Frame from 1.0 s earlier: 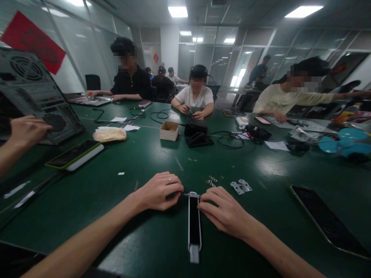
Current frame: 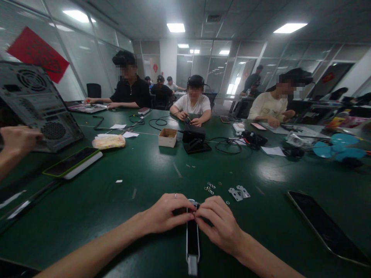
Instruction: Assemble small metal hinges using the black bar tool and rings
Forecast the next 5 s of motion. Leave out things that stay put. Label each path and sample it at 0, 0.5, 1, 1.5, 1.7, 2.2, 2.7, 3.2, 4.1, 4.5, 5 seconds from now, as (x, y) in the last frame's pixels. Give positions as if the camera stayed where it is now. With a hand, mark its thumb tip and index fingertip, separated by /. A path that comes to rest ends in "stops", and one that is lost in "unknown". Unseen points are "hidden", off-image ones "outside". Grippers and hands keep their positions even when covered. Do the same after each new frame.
small metal ring: hidden hidden hidden hidden hidden hidden hidden (212, 188) (205, 201) (203, 204) (200, 204)
left hand: (193, 217)/(197, 214) (175, 196)/(178, 194) (177, 205)/(180, 203) (180, 206)/(181, 204) (181, 206)/(183, 204) (183, 206)/(185, 203) (184, 205)/(185, 204) (183, 205)/(184, 203) (182, 207)/(184, 203) (181, 207)/(183, 203) (180, 205)/(180, 204)
right hand: (198, 216)/(195, 219) (207, 202)/(204, 202) (205, 206)/(201, 205) (203, 206)/(200, 206) (203, 206)/(199, 206) (211, 197)/(207, 195) (216, 192)/(209, 187) (216, 191)/(213, 189) (208, 202)/(205, 205) (207, 205)/(205, 206) (205, 207)/(199, 203)

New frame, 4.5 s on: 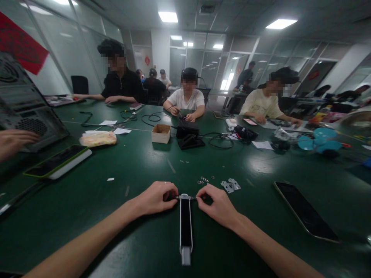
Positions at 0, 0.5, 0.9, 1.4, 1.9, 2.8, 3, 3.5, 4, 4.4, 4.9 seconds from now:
small metal ring: hidden hidden hidden hidden hidden hidden (205, 180) (204, 183) (195, 198) stops
right hand: (199, 198)/(198, 200) (198, 200)/(193, 197) (198, 199)/(191, 198) (197, 201)/(193, 200) (196, 201)/(192, 201) (212, 180)/(206, 179) (212, 182)/(205, 180) (206, 187)/(203, 188) (199, 200)/(196, 201) (199, 201)/(196, 202) (197, 203)/(194, 201)

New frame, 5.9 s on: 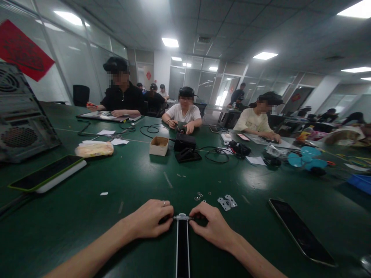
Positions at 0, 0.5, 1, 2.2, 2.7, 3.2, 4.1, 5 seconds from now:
small metal ring: hidden hidden hidden hidden hidden hidden (207, 209) (187, 220)
left hand: (170, 219)/(170, 221) (170, 219)/(170, 222) (170, 220)/(170, 222) (167, 206)/(166, 207) unknown
right hand: (193, 222)/(191, 219) (192, 223)/(189, 219) (193, 222)/(190, 219) (201, 209)/(198, 206) (205, 196)/(201, 195) (208, 199)/(204, 199) (212, 205)/(210, 207) (187, 222)/(189, 222)

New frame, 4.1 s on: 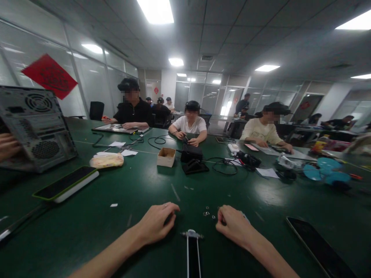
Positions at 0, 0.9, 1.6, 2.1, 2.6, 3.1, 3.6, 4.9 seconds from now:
small metal ring: (217, 225) (196, 236) (204, 224) (202, 235) stops
left hand: (174, 216)/(179, 213) (192, 242)/(197, 239) (174, 227)/(179, 228) (177, 237)/(180, 235) (178, 236)/(181, 235) (181, 237)/(183, 236) stops
right hand: (222, 221)/(220, 223) (197, 239)/(198, 239) (209, 229)/(205, 229) (209, 239)/(204, 238) stops

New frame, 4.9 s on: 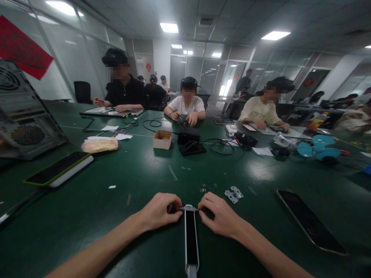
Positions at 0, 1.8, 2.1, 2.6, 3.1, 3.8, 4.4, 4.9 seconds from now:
small metal nut: hidden (204, 194) (204, 194) (203, 193) (209, 201) (202, 210) stops
right hand: (202, 212)/(199, 213) (259, 219)/(227, 217) (208, 189)/(204, 188) (205, 194)/(205, 193) (210, 201)/(210, 200) (203, 212)/(198, 210) (199, 212)/(197, 210) (200, 212)/(195, 209)

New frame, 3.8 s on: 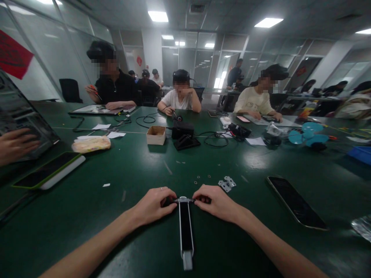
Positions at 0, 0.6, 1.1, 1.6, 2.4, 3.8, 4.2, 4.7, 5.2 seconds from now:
right hand: (197, 203)/(192, 202) (193, 203)/(191, 201) (194, 203)/(190, 201) (193, 204)/(189, 200) (193, 205)/(190, 200) (192, 204)/(189, 202) (192, 204)/(189, 203) (190, 203)/(188, 203) (188, 204)/(185, 197)

